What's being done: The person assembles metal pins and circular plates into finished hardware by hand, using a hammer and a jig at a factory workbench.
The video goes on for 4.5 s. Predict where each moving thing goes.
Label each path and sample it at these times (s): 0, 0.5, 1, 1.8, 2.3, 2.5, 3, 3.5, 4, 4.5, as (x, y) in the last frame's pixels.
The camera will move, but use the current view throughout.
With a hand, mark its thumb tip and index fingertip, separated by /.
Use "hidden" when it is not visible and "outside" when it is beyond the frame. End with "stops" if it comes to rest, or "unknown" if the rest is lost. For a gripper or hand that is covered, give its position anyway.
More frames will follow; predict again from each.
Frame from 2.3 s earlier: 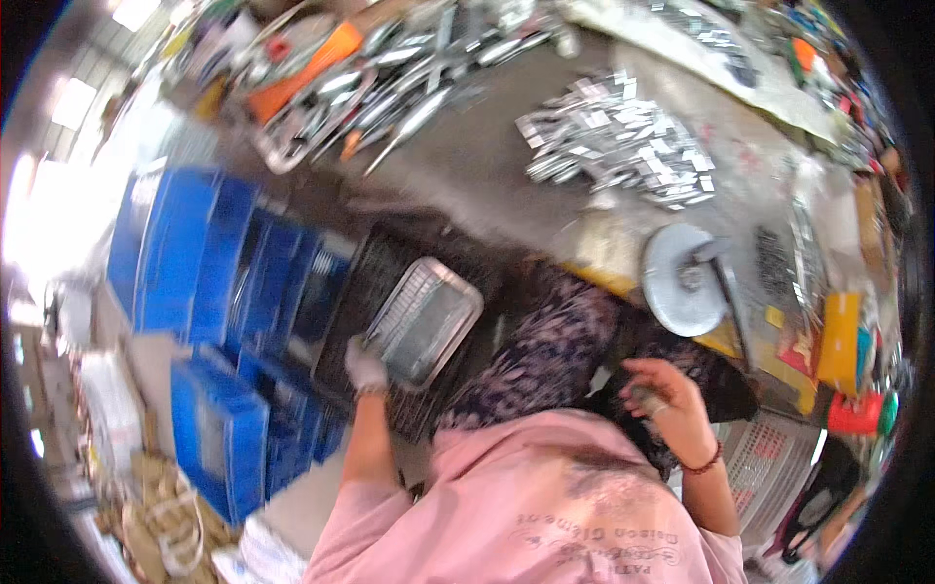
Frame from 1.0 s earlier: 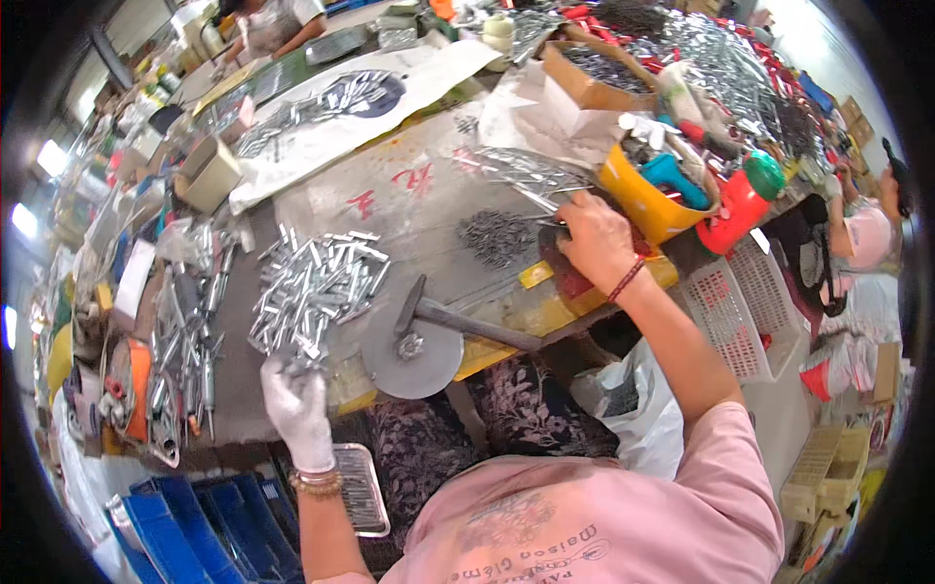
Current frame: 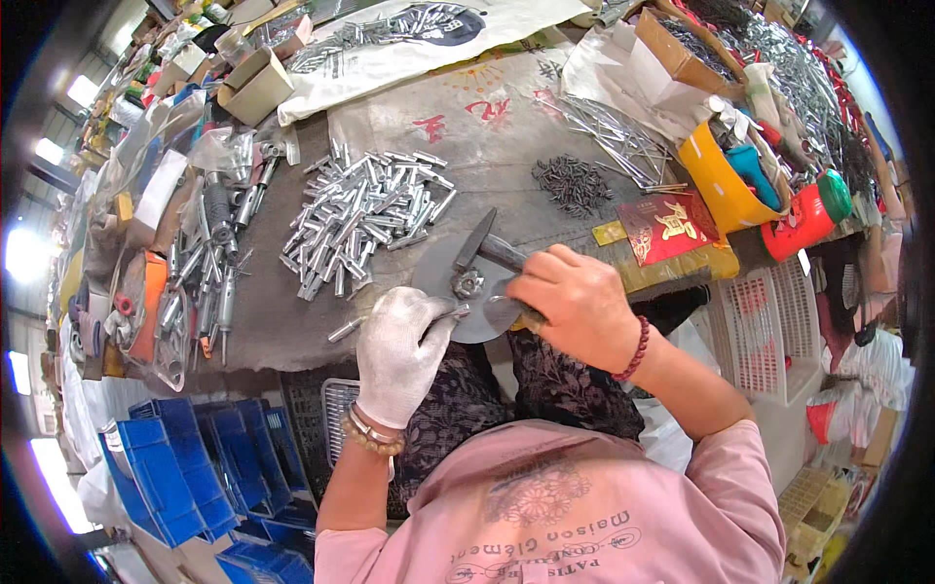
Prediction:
dark-handled hammer: (507, 255) (507, 255) (507, 255) (507, 255) (507, 255) (507, 255) (507, 255) (507, 255) (512, 264) (516, 301)
thin metal rod: (531, 250) (474, 310) (482, 311) (495, 312) hidden hidden hidden (489, 308) stops
thin metal rod: hidden (546, 244) (537, 245) (537, 245) (537, 245) (537, 245) (537, 245) (533, 250) (571, 212) (571, 212)
left hand: (451, 322)/(450, 310) (445, 326)/(446, 315) (448, 325)/(450, 314) (443, 330)/(442, 316) (447, 326)/(450, 315) (447, 325)/(448, 316) (436, 332)/(431, 325) (444, 320)/(440, 313) (446, 331)/(439, 323) (453, 316)/(453, 307)
right hand: (529, 310)/(524, 296) (510, 316)/(494, 306) (502, 323)/(496, 315) (614, 226)/(607, 213) (492, 315)/(476, 302) (489, 316)/(472, 302) (466, 328)/(462, 323) (558, 247)/(553, 243) (531, 290)/(521, 253) (555, 330)/(522, 287)

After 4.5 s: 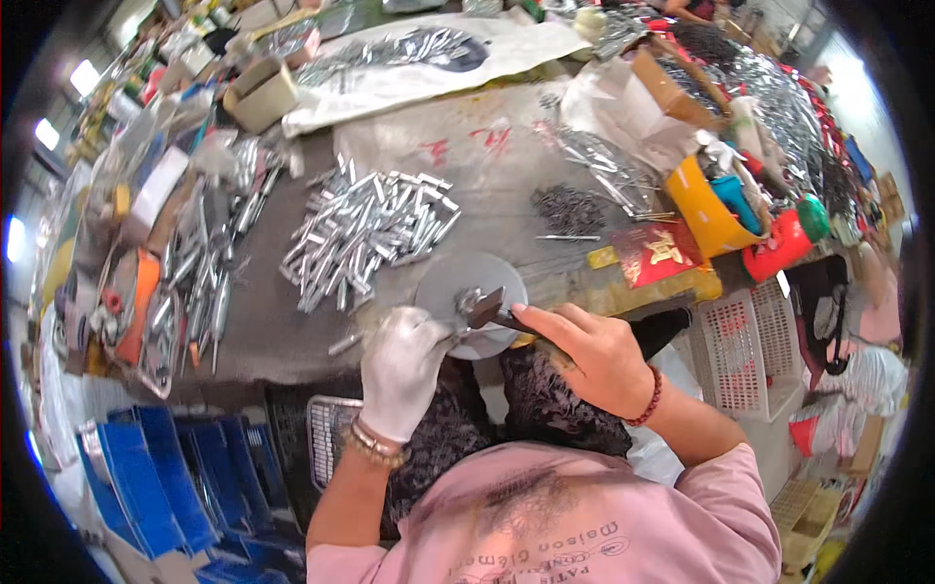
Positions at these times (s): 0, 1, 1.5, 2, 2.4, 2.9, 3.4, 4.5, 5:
dark-handled hammer: (514, 323) (497, 316) (507, 295) (507, 295) (507, 295) (507, 295) (510, 291) (584, 316) (517, 297)
round metal disc jig: (470, 304) (470, 304) (470, 304) (470, 304) (470, 304) (470, 304) (470, 304) (491, 328) (490, 306)
short silver metal sleeve: (456, 336) (454, 340) (454, 346) (440, 364) hidden hidden hidden hidden hidden
thin metal rod: (486, 331) (489, 337) (485, 371) (465, 401) hidden hidden hidden hidden hidden
left hand: (449, 339)/(449, 330) (447, 352)/(444, 343) (435, 355)/(430, 330) (448, 388)/(410, 349) (356, 470)/(341, 466) (340, 489)/(332, 489) (383, 433)/(397, 428) (445, 339)/(461, 344) (382, 298)/(380, 305)
right hand: (549, 351)/(520, 310) (538, 341)/(494, 297) (515, 393)/(509, 373) (490, 439)/(470, 411) (520, 433)/(483, 399) (517, 432)/(478, 401) (537, 318)/(520, 265) (598, 346)/(589, 302) (543, 319)/(525, 285)

